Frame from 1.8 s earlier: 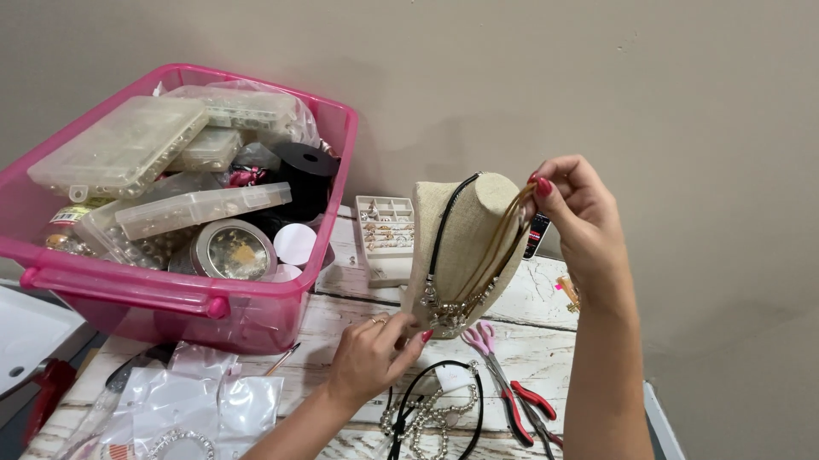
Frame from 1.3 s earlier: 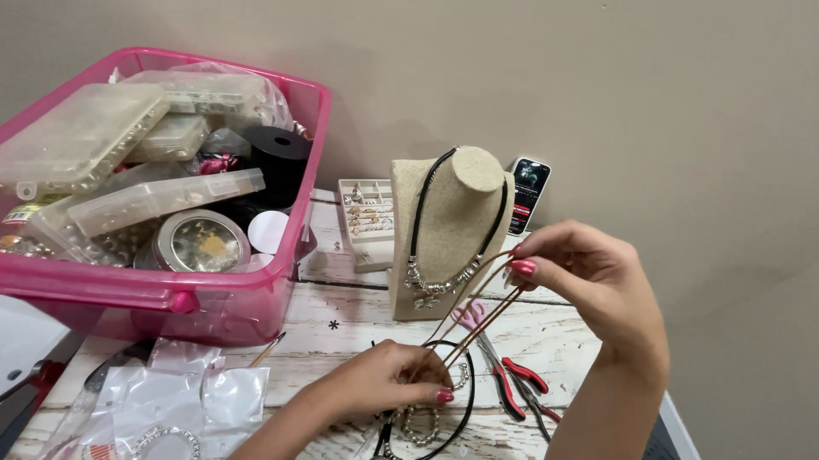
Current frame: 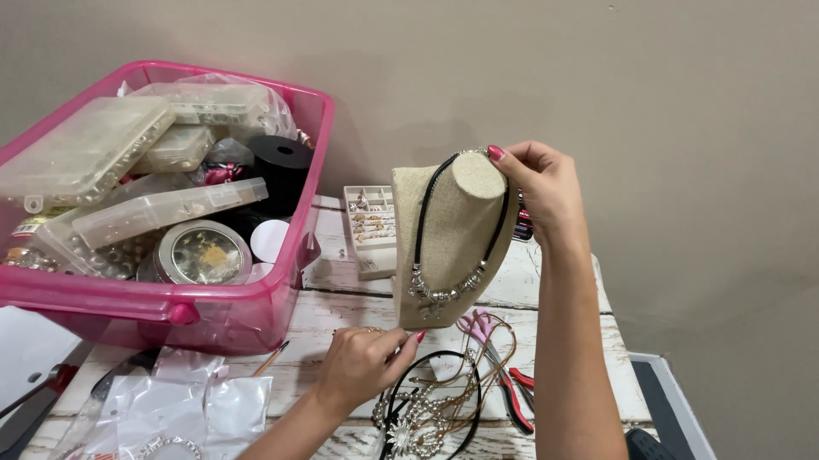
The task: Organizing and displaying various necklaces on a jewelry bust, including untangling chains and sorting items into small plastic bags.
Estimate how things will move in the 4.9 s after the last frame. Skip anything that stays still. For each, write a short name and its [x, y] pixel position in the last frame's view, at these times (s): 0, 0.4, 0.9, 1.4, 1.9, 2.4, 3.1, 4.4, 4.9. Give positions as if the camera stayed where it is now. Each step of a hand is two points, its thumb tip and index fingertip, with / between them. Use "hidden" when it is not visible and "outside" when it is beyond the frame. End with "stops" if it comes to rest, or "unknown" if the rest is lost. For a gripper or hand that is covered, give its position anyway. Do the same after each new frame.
black cord necklace with silver beads and charms: [457, 249] [458, 264] [461, 366] [440, 380] [443, 381] [466, 385] [498, 339] [472, 241] [469, 245]
left hand: [413, 339]/[410, 349] [425, 355]/[402, 302] [430, 387]/[424, 397] [415, 341]/[405, 341] [410, 336]/[406, 338] [470, 355]/[467, 330] [487, 273]/[488, 282] [417, 198]/[405, 181] [412, 210]/[399, 205]
right hand: [490, 151]/[496, 166] [495, 212]/[486, 180] [513, 297]/[511, 298] [512, 295]/[501, 292] [499, 322]/[490, 317] [489, 326]/[491, 312] [508, 355]/[494, 340] [509, 216]/[522, 202] [503, 211]/[508, 209]

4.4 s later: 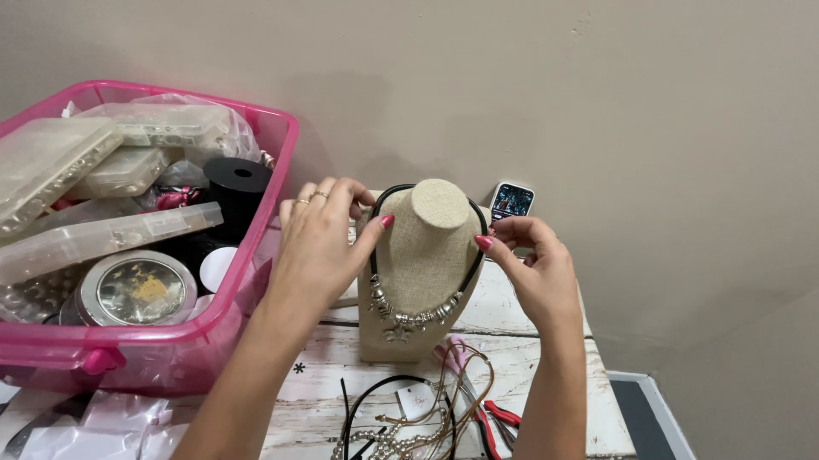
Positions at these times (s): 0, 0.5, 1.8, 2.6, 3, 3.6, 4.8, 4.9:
brown cord necklace: [448, 402] [448, 402] [462, 402] [460, 288] [438, 252] [420, 283] [414, 272] [415, 273]
left hand: [382, 225]/[369, 206] [377, 237]/[364, 231] [463, 348]/[456, 319] [380, 243]/[382, 231] [391, 210]/[389, 151] [377, 232]/[369, 209] [395, 305]/[375, 313] [386, 321]/[366, 329]
right hand: [479, 242]/[493, 227] [474, 237]/[480, 234] [486, 348]/[484, 348] [581, 291]/[583, 289] [530, 242]/[528, 185] [480, 272]/[480, 256] [441, 302]/[444, 304] [455, 317]/[453, 318]

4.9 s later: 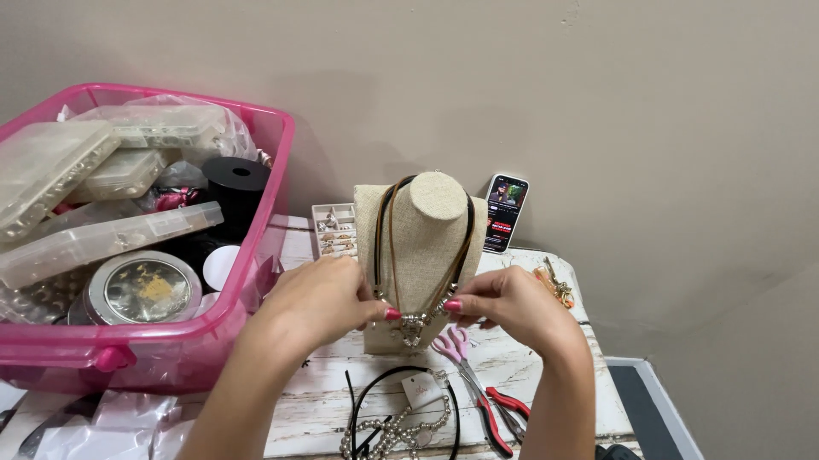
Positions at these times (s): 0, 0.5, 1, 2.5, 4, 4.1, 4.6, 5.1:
black cord necklace with pendant: [406, 413] [406, 413] [390, 432] [421, 264] stops
silver bead necklace with white tag: [398, 427] [398, 427] [398, 427] [398, 427] [392, 434] [393, 432] [397, 441] [427, 384]
left hand: [386, 314]/[366, 323] [377, 343]/[366, 336] [401, 374]/[389, 362] [371, 225]/[359, 199] [378, 255]/[358, 265] [384, 256]/[361, 266] [394, 261]/[368, 269] [415, 407]/[410, 369]
right hand: [452, 308]/[451, 309] [467, 376]/[455, 368] [450, 383]/[450, 387] [482, 232]/[496, 211] [443, 399]/[442, 396] [442, 392]/[443, 388] [425, 405]/[430, 385] [461, 330]/[464, 324]

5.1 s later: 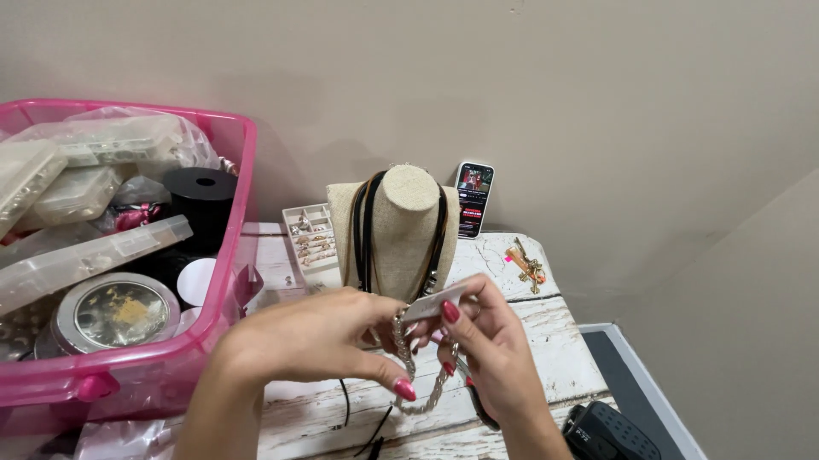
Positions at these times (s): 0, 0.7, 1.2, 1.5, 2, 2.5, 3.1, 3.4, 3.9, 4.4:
silver bead necklace with white tag: [422, 358] [406, 255] [400, 257] [402, 258] [405, 273] [405, 267] [399, 266] [400, 265] [393, 258] [391, 255]
left hand: [410, 388]/[400, 354] [368, 191]/[373, 171] [351, 211]/[332, 191] [374, 233]/[349, 213] [379, 269]/[354, 242] [396, 343]/[391, 324] [409, 348]/[404, 329] [408, 349]/[408, 348] [393, 340]/[390, 339] [391, 342]/[388, 336]
right hand: [445, 312]/[447, 306] [455, 180]/[450, 157] [442, 181]/[458, 173] [435, 259]/[444, 254] [438, 258]/[444, 242] [426, 316]/[439, 280] [411, 324]/[425, 321] [434, 295]/[423, 276] [435, 172]/[435, 179] [433, 138]/[420, 141]

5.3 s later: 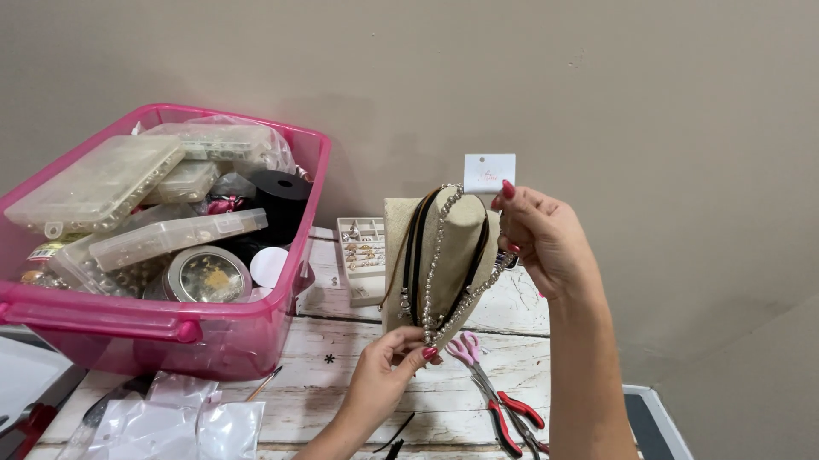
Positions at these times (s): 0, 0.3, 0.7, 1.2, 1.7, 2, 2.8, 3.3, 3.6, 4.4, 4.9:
black cord necklace with pendant: [444, 270] [444, 270] [444, 270] [444, 270] [444, 270] [443, 265] [441, 269] [443, 266] [444, 264] [454, 299] [436, 369]
silver bead necklace with white tag: [457, 271] [456, 268] [484, 287] [423, 417] stops
left hand: [430, 351]/[428, 335] [427, 349]/[427, 335] [427, 374]/[437, 371] [343, 458]/outside outside/[320, 445] [326, 457]/[317, 436] [326, 455]/[322, 439] [326, 455]/[322, 435] [327, 454]/[321, 436] [332, 439]/[331, 423] [397, 416]/[394, 396]
right hand: [505, 189]/[497, 209] [508, 187]/[481, 192] [546, 194]/[530, 201] [490, 374]/[494, 380] [510, 261]/[509, 260] [462, 180]/[461, 189] [444, 181]/[454, 191] [454, 175]/[464, 181] [458, 178]/[472, 194] [465, 185]/[451, 199] [499, 320]/[500, 313]

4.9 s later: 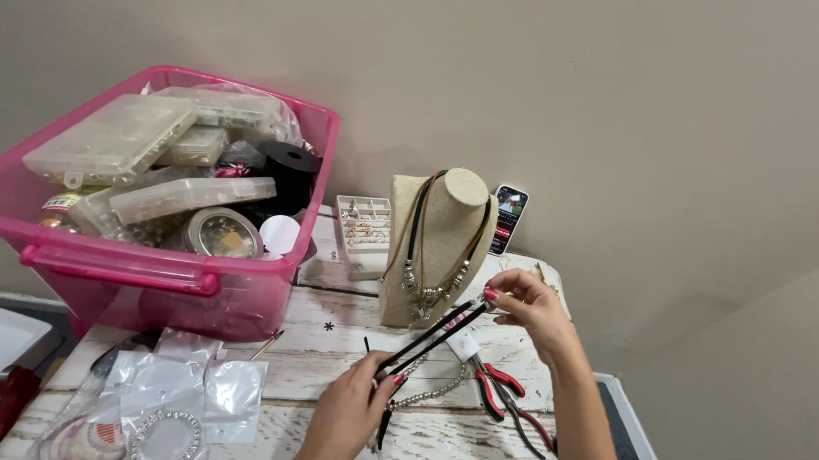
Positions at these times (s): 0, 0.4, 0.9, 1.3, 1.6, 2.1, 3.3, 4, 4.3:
black cord necklace with silver beads and charms: [440, 258] [440, 258] [440, 258] [440, 258] [437, 251] [444, 255] [429, 287] [379, 352] [370, 391]
black cord necklace with pendant: [431, 337] [419, 368] stops
left hand: [394, 378]/[390, 361] [393, 392]/[381, 358] [377, 378]/[377, 362] [395, 319]/[394, 296] [442, 167]/[441, 163] [473, 169]/[468, 165] [409, 320]/[401, 304] [355, 346]/[353, 342] [354, 368]/[369, 340]
right hand: [492, 295]/[492, 289] [496, 256]/[492, 249] [475, 167]/[470, 173] [478, 169]/[473, 175] [476, 165]/[474, 164] [488, 167]/[487, 159] [470, 235]/[471, 235] [454, 265]/[458, 274] [459, 278]/[455, 288]

